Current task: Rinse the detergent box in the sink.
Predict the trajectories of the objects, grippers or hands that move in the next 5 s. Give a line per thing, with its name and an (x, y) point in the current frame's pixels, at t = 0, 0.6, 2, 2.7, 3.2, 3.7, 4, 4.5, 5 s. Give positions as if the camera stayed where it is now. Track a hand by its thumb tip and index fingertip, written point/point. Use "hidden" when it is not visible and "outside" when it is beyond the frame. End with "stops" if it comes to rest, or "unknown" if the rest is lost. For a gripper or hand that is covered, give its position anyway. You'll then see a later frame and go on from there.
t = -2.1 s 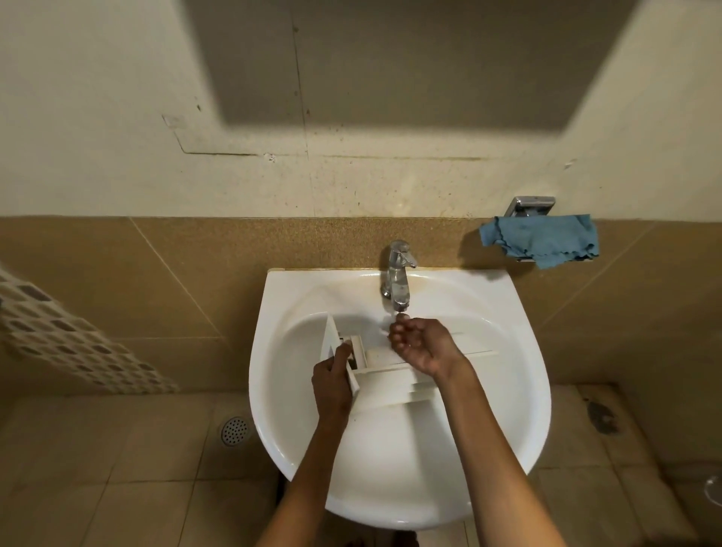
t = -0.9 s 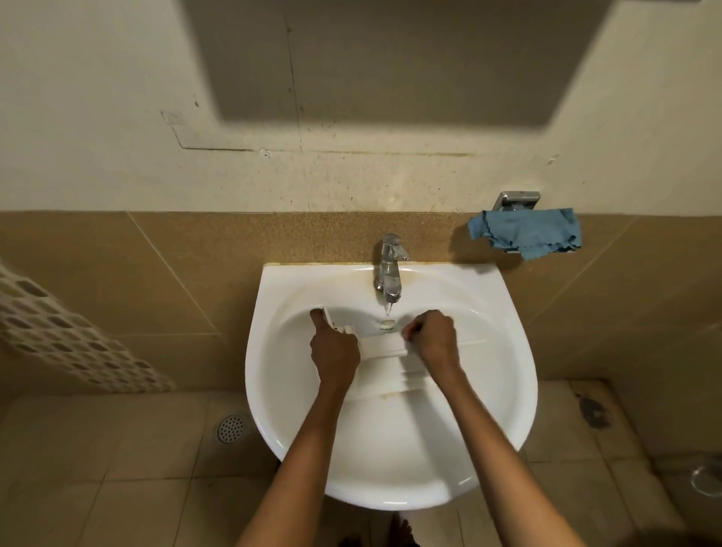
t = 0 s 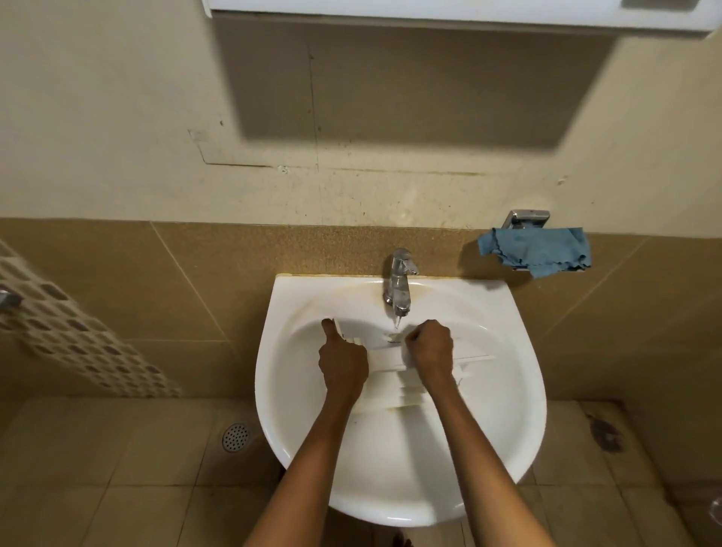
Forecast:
white plastic detergent drawer: (394, 373) (399, 368) (407, 365) (406, 366) (405, 362) (406, 363) (406, 364) stops
left hand: (349, 349)/(332, 320) (353, 313)/(336, 307) (338, 316)/(345, 307) (339, 316)/(341, 305) (338, 315)/(342, 305) (339, 316)/(343, 306) (339, 321)/(342, 308) stops
right hand: (417, 334)/(415, 337) (423, 317)/(413, 314) (359, 358)/(359, 325) (370, 325)/(363, 324) (402, 336)/(384, 332) (405, 322)/(392, 316) (404, 328)/(402, 320) (360, 319)/(350, 328) (351, 353)/(355, 333)

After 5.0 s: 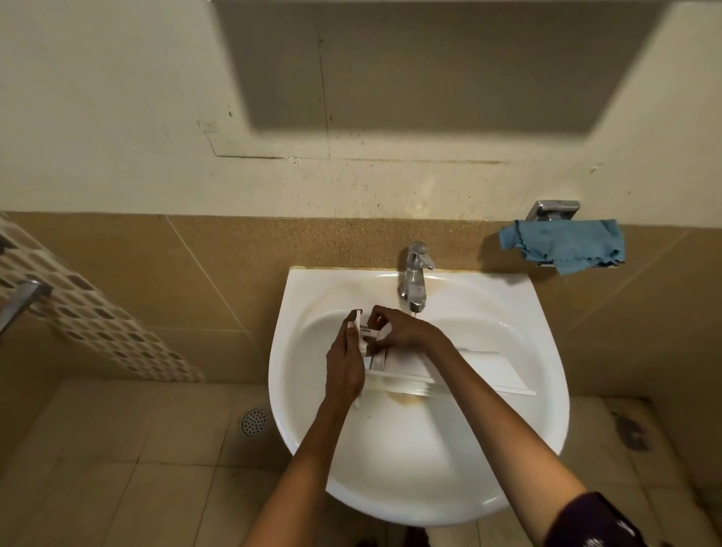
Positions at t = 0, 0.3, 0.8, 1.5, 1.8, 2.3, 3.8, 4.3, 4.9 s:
white plastic detergent drawer: (420, 369) (420, 369) (419, 368) (426, 376) (419, 383) (416, 387) stops
left hand: (350, 323)/(355, 308) (350, 324)/(355, 308) (351, 325)/(356, 309) (356, 303)/(367, 327) (352, 320)/(363, 337) (356, 338)/(366, 356) (345, 336)/(362, 359) (377, 349)/(355, 370) (374, 357)/(354, 367)
right hand: (363, 350)/(368, 329) (364, 333)/(373, 331) (362, 340)/(370, 330) (412, 344)/(400, 332) (424, 329)/(416, 318) (412, 321)/(409, 308) (354, 376)/(370, 354) (361, 347)/(373, 347) (413, 327)/(410, 316)

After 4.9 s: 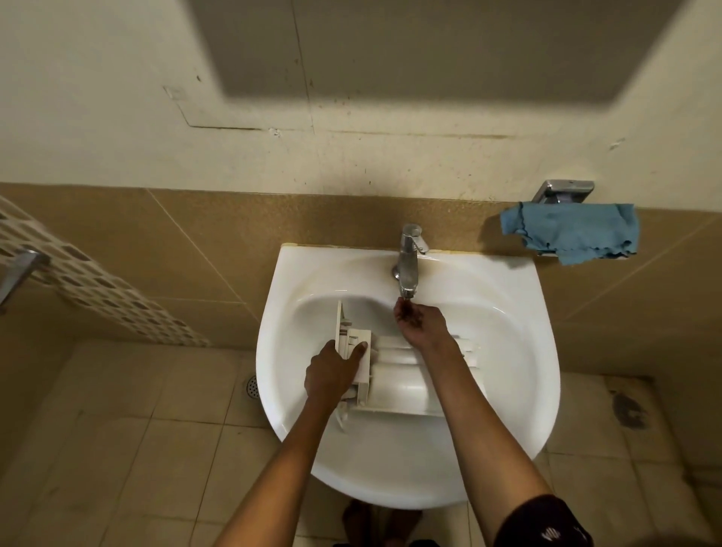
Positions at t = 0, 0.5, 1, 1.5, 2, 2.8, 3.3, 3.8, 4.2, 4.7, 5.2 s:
left hand: (362, 341)/(343, 349) (363, 342)/(344, 348) (363, 342)/(342, 350) (363, 344)/(336, 354) (367, 347)/(332, 337) (368, 345)/(335, 337) (368, 345)/(334, 336) (369, 345)/(334, 337) (372, 345)/(341, 354) (373, 345)/(338, 353) (371, 341)/(342, 347)
right hand: (405, 310)/(402, 299) (385, 343)/(377, 347) (395, 379)/(397, 366) (400, 391)/(401, 387) (406, 399)/(401, 382) (376, 424)/(404, 383) (370, 435)/(402, 375) (402, 396)/(403, 361) (421, 306)/(405, 299) (392, 327)/(380, 333) (429, 349)/(420, 346)

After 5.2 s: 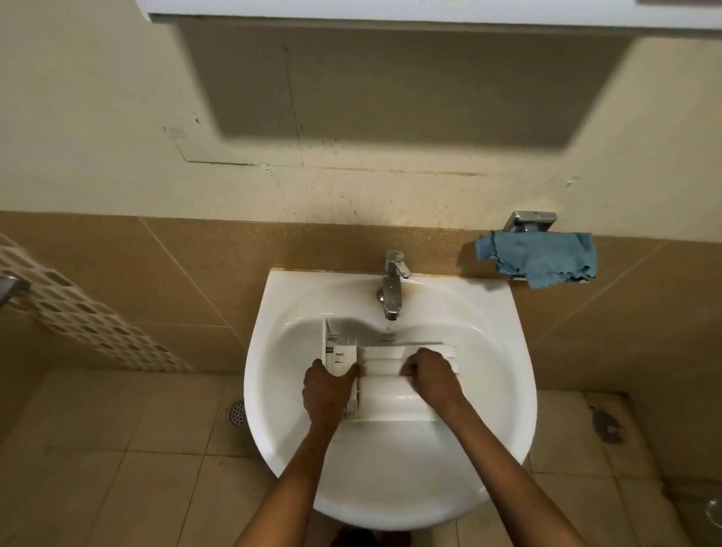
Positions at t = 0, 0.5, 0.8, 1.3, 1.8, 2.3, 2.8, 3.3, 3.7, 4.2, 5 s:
white plastic detergent drawer: (386, 380) (387, 382) (385, 377) (382, 371) (382, 370) (381, 368) (371, 360) (371, 364) (377, 369) stops
left hand: (357, 362)/(329, 370) (360, 364)/(328, 368) (361, 368)/(329, 369) (359, 373)/(328, 368) (359, 372)/(327, 367) (359, 373)/(327, 367) (346, 372)/(317, 369) (348, 375)/(320, 354) (358, 384)/(328, 361) (358, 387)/(325, 362) (323, 366)/(326, 356)
right hand: (413, 369)/(404, 366) (433, 376)/(426, 368) (401, 330)/(388, 321) (393, 326)/(385, 317) (429, 338)/(428, 337) (445, 357)/(433, 349) (435, 346)/(423, 339) (397, 328)/(387, 317) (382, 334)/(371, 330) (393, 339)/(382, 339) (395, 324)/(390, 316)

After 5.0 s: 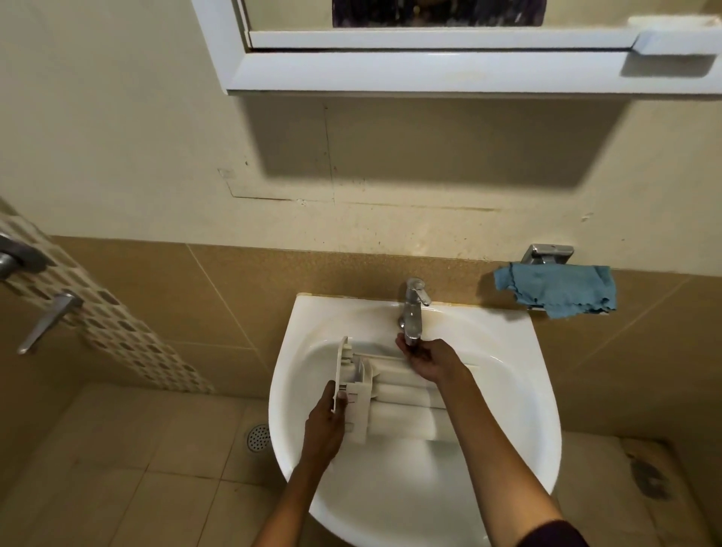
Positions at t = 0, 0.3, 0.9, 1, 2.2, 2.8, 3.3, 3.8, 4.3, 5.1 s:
right hand: (416, 350)/(411, 342) (421, 361)/(407, 352) (363, 349)/(358, 350) (371, 353)/(368, 353) (421, 346)/(416, 340) (423, 347)/(418, 333) (443, 346)/(436, 331) (373, 354)/(374, 347) (370, 363)/(371, 357) (388, 358)/(377, 352)

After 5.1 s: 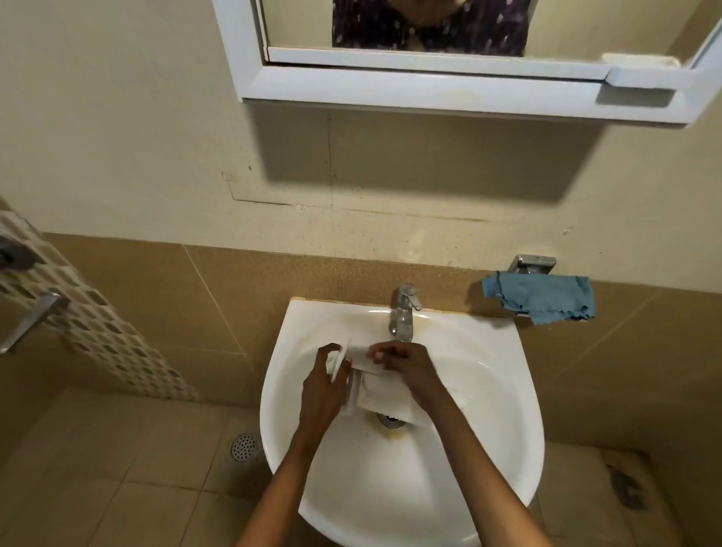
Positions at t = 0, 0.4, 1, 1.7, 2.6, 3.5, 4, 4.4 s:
white plastic detergent drawer: (381, 389) (379, 393) (378, 391) (387, 392) (371, 371) (358, 371) hidden hidden
left hand: (349, 357)/(339, 344) (349, 359)/(343, 343) (347, 359)/(340, 341) (355, 356)/(348, 336) (390, 324)/(375, 309) (307, 327)/(307, 350) unknown
right hand: (381, 360)/(370, 354) (418, 360)/(407, 353) (416, 357)/(417, 352) (438, 389)/(422, 393) (403, 328)/(397, 334) (415, 367)/(408, 366) unknown

